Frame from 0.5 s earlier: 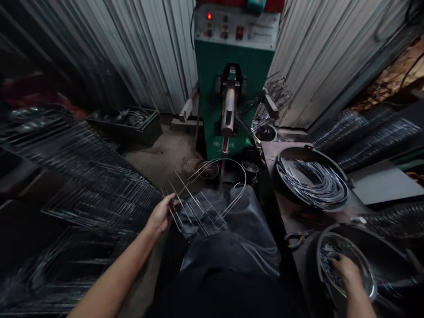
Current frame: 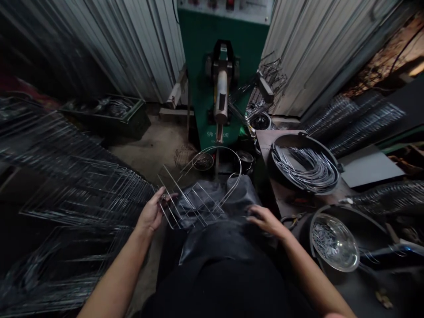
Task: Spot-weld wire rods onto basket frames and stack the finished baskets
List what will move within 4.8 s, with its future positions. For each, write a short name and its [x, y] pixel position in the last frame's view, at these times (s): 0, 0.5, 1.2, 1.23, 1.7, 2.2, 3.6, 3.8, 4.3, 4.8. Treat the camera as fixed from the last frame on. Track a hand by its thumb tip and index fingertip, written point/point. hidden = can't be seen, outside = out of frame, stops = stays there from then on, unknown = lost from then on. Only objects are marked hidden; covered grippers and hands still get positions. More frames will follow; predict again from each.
wire basket frame with hoop handle: [189, 200] [186, 198] [208, 183] [208, 183] [205, 183] [199, 183] [199, 174] [198, 171] [200, 166] [197, 164]
short metal rod: hidden hidden hidden hidden hidden [232, 171] [223, 149] [222, 147] [223, 143] hidden
left hand: [166, 188]/[166, 196] [178, 232]/[178, 215] [205, 184]/[202, 186] [206, 186]/[201, 189] [202, 185]/[195, 189] [195, 185]/[190, 191] [197, 176]/[193, 180] [198, 172]/[194, 177] [199, 165]/[195, 170] [198, 163]/[195, 165]
right hand: [250, 218]/[250, 218] [215, 220]/[216, 221] [214, 216]/[214, 216] [215, 217]/[214, 217] [240, 199]/[240, 201] [233, 169]/[232, 176] [225, 150]/[223, 154] [225, 147]/[223, 152] [225, 142]/[225, 146] [219, 166]/[218, 171]

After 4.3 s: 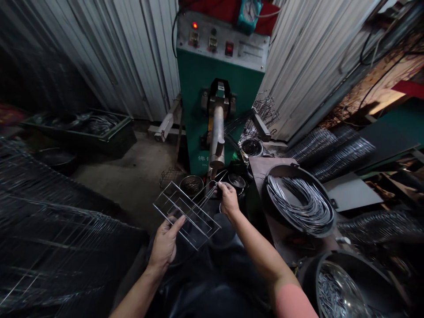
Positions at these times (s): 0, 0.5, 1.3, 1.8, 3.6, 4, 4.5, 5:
wire basket frame with hoop handle: [187, 215] [183, 214] [180, 211] [183, 216] hidden hidden hidden hidden
left hand: [186, 217]/[181, 219] [185, 215]/[181, 213] [181, 212]/[178, 208] [184, 219]/[180, 214] unknown
right hand: [219, 182]/[218, 187] [211, 216]/[210, 221] [204, 218]/[201, 224] [209, 223]/[206, 229] unknown

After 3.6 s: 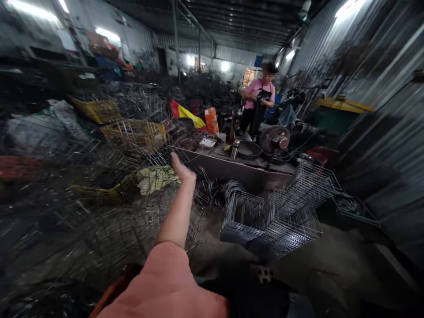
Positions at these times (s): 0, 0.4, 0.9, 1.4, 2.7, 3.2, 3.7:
left hand: [174, 155]/[176, 152] [232, 176]/[247, 174] [288, 227]/[284, 225] [299, 200]/[294, 201] outside outside outside

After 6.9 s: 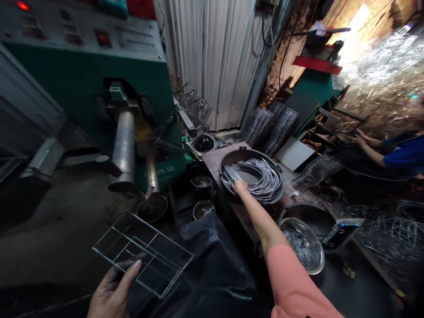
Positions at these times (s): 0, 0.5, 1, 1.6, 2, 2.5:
rectangular wire basket frame: [144, 254] [146, 249] [154, 263] [126, 256] [114, 241] [133, 228]
U-shaped wire rod: hidden hidden [250, 177] [260, 216] [182, 208] [173, 203]
left hand: [143, 261]/[139, 260] [142, 254]/[140, 254] [148, 265]/[146, 266] [120, 257]/[120, 255] [106, 239]/[106, 240] [125, 223]/[124, 226]
right hand: [231, 184]/[235, 185] [234, 180]/[235, 179] [241, 174]/[237, 172] [245, 179]/[243, 177] [178, 200]/[179, 200] [174, 193]/[174, 194]

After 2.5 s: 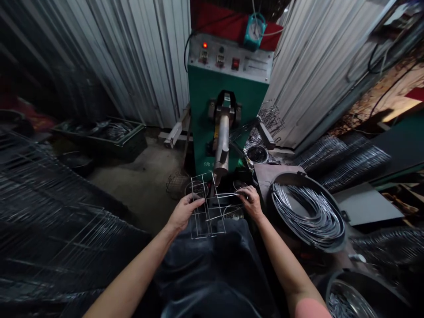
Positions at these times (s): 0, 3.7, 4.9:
rectangular wire basket frame: [207, 206] [202, 195] [206, 194]
U-shaped wire rod: [233, 201] [223, 188] [230, 189]
left hand: [205, 200]/[202, 201] [201, 188]/[199, 192] [205, 188]/[204, 187]
right hand: [237, 193]/[236, 193] [225, 191]/[226, 189] [231, 188]/[231, 190]

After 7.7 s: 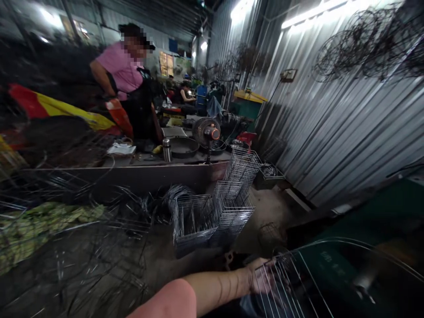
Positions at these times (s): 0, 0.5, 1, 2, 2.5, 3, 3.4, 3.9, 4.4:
rectangular wire basket frame: [291, 284] [299, 304] [306, 312] outside [330, 315] [345, 308] [351, 307] stops
U-shaped wire rod: [361, 247] [350, 290] [360, 317] outside outside outside outside outside outside
left hand: [275, 260]/[279, 275] [287, 291]/[290, 317] [289, 302]/[285, 304] outside [335, 306]/[322, 304] [352, 299]/[338, 299] [358, 299]/[344, 296] stops

